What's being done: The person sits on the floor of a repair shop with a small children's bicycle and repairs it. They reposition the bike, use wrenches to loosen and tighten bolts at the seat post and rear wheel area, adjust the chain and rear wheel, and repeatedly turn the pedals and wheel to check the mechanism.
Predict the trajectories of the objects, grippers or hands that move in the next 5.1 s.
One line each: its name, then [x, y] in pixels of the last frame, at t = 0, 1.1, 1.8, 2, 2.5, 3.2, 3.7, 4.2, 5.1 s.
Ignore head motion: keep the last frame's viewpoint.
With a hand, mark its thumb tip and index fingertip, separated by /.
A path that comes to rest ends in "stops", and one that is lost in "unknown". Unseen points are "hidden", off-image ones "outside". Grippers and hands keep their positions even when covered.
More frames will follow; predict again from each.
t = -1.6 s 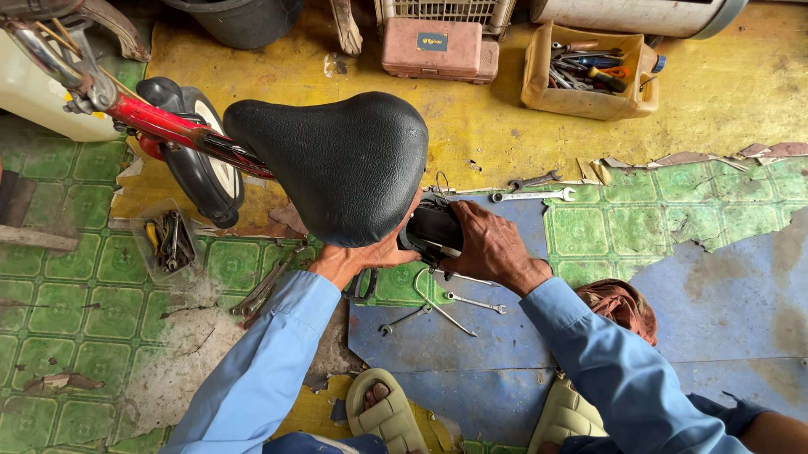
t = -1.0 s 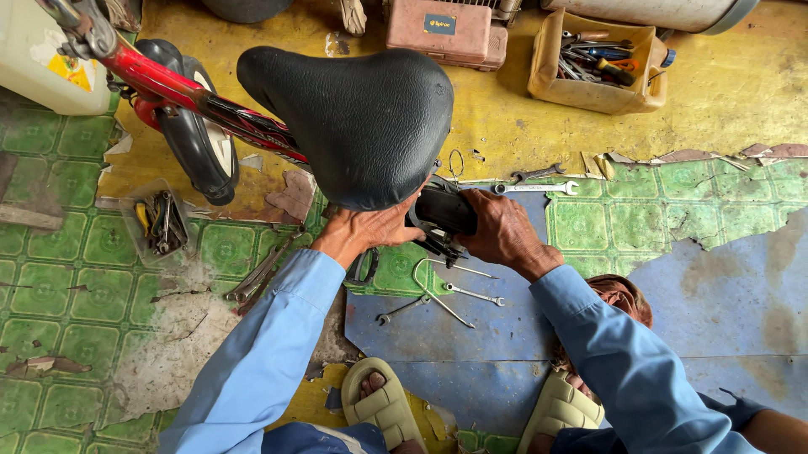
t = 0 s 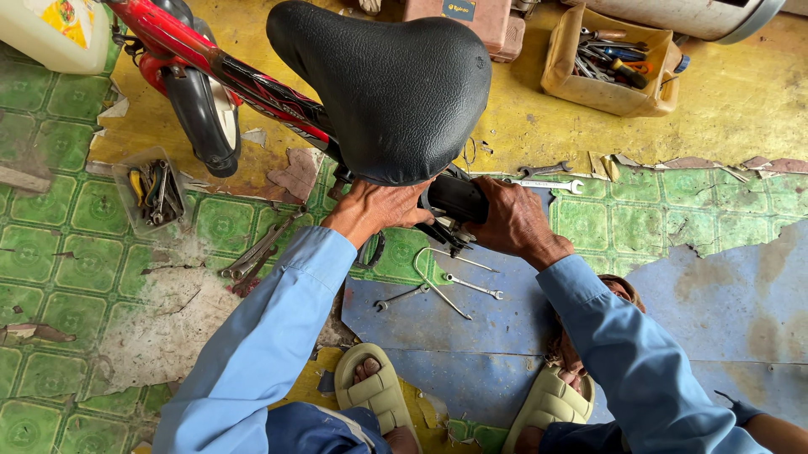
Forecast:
small red children's bicycle with black saddle: [379, 101] [373, 102] [367, 104] [367, 102] [374, 104] [362, 114] [370, 121] [367, 103] [345, 110]
left hand: [429, 220]/[442, 161] [422, 219]/[427, 167] [422, 218]/[434, 156] [424, 217]/[435, 155] [424, 219]/[438, 157] [419, 224]/[433, 164] [421, 226]/[428, 174] [419, 220]/[439, 156] [407, 224]/[426, 158]
right hand: [468, 228]/[472, 188] [466, 224]/[472, 192] [461, 224]/[469, 190] [462, 224]/[469, 189] [458, 229]/[470, 186] [473, 149]/[465, 152] [486, 156]/[475, 155] [506, 254]/[521, 215] [504, 252]/[511, 212]

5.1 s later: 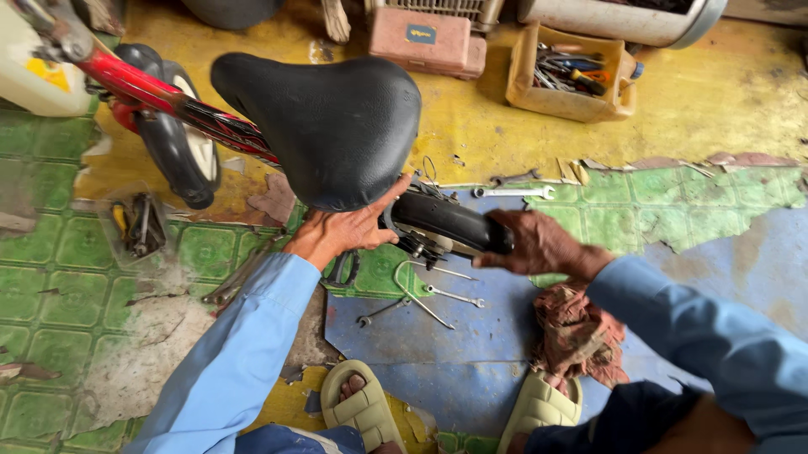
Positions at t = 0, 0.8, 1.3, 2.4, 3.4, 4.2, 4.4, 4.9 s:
small red children's bicycle with black saddle: [322, 134] [408, 128] [341, 140] [352, 135] [323, 151] [251, 191] [243, 188] [238, 190]
small steel open-ended wrench: [383, 310] [383, 310] [383, 310] [389, 317] [464, 171] [423, 209] [422, 216] [429, 216]
reddish-brown rag: [577, 333] [636, 293] [592, 291] stops
left hand: [390, 240]/[404, 175] [432, 238]/[427, 195] [400, 240]/[405, 183] [407, 244]/[409, 189] [398, 252]/[408, 184] [376, 272]/[393, 205] [371, 272]/[394, 209] [367, 273]/[394, 206]
right hand: [486, 261]/[491, 222] [646, 258]/[651, 227] [456, 204]/[451, 198] [395, 324]/[387, 312] [466, 192]/[464, 201] [413, 222]/[417, 225] [414, 227]/[412, 228] [417, 228]/[413, 226]

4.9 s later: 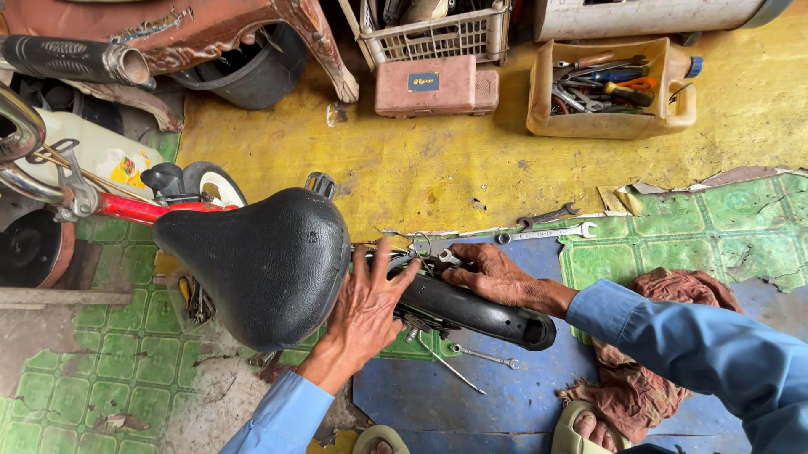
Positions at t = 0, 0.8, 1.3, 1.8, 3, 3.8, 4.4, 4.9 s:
small red children's bicycle with black saddle: [268, 262] [262, 277] [248, 309] [250, 309] [249, 337] [257, 350] [258, 357] [263, 348]
small steel open-ended wrench: [460, 261] [455, 260] [439, 243] [445, 233] [419, 216] [394, 257] stops
left hand: [397, 327]/[417, 258] [405, 322]/[419, 274] [402, 331]/[418, 282] [404, 332]/[420, 281] [394, 341]/[422, 292] [394, 344]/[426, 299] stops
right hand: [447, 276]/[445, 271] [447, 271]/[444, 257] [423, 253]/[420, 254] [430, 247]/[440, 259] [410, 235]/[404, 233] [402, 268]/[400, 270] [402, 269]/[408, 275] [402, 270]/[401, 269]

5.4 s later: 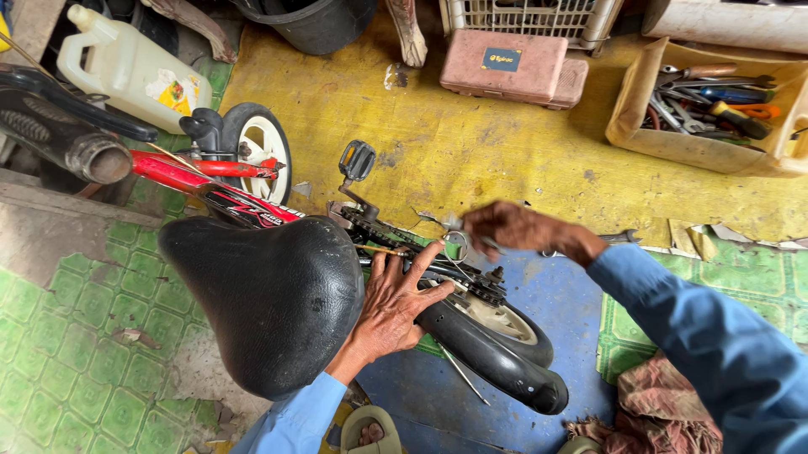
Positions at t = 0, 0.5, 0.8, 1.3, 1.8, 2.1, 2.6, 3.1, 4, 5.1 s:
small red children's bicycle with black saddle: [275, 298] [275, 296] [276, 295] [280, 293] [281, 291] [281, 291] [286, 285] [289, 281] [286, 278] [296, 270]
small steel open-ended wrench: [470, 231] [464, 221] [457, 199] [449, 190] [457, 191] [462, 193] [468, 216] [464, 211] [455, 195] [460, 202]
right hand: [470, 237]/[460, 243] [472, 221]/[462, 213] [465, 202]/[454, 200] [474, 218]/[442, 194] [459, 207]/[445, 192] [457, 188]/[455, 203] [468, 205]/[459, 221] [457, 205]/[452, 221] [451, 182]/[449, 200] [448, 198]/[449, 218]

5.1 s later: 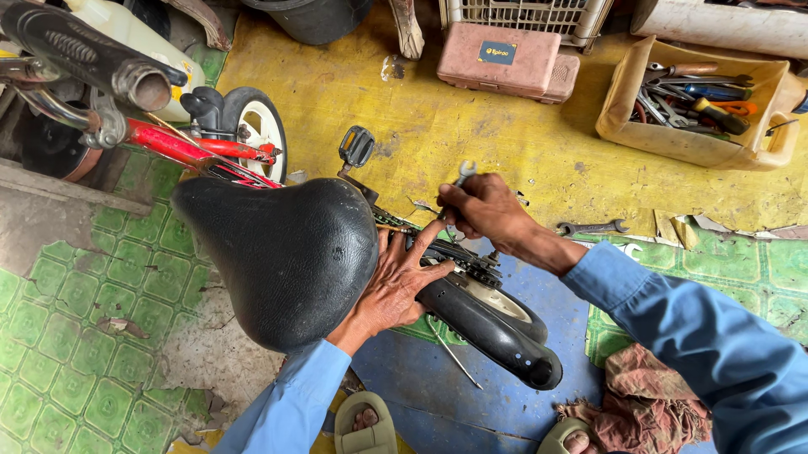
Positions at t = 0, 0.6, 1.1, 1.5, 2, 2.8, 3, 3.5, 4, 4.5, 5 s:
small steel open-ended wrench: [454, 193] [414, 191] [421, 185] [419, 188] [462, 197] [463, 198] [463, 196] [463, 190] [404, 195] [448, 167] [471, 194]
right hand: [443, 189]/[443, 209] [406, 200]/[421, 206] [409, 188]/[424, 201] [408, 182]/[421, 194] [456, 188]/[450, 206] [459, 190]/[454, 205] [458, 188]/[454, 203] [453, 185]/[450, 206] [403, 204]/[423, 209] [441, 156]/[443, 177] [468, 182]/[461, 200]

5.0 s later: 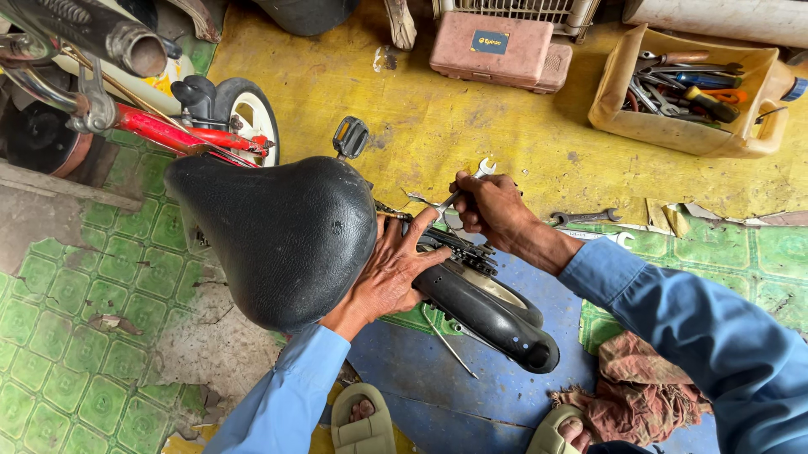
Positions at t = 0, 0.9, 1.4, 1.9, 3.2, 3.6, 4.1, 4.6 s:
small steel open-ended wrench: [465, 185] [463, 187] [462, 188] [463, 190] [452, 175] [452, 174] [430, 165] [397, 184]
right hand: [462, 173]/[455, 192] [461, 174]/[453, 193] [456, 176]/[451, 193] [460, 180]/[454, 195] [440, 169]/[440, 189] [437, 169]/[436, 190] [417, 188]/[431, 184] [395, 200]/[417, 200]

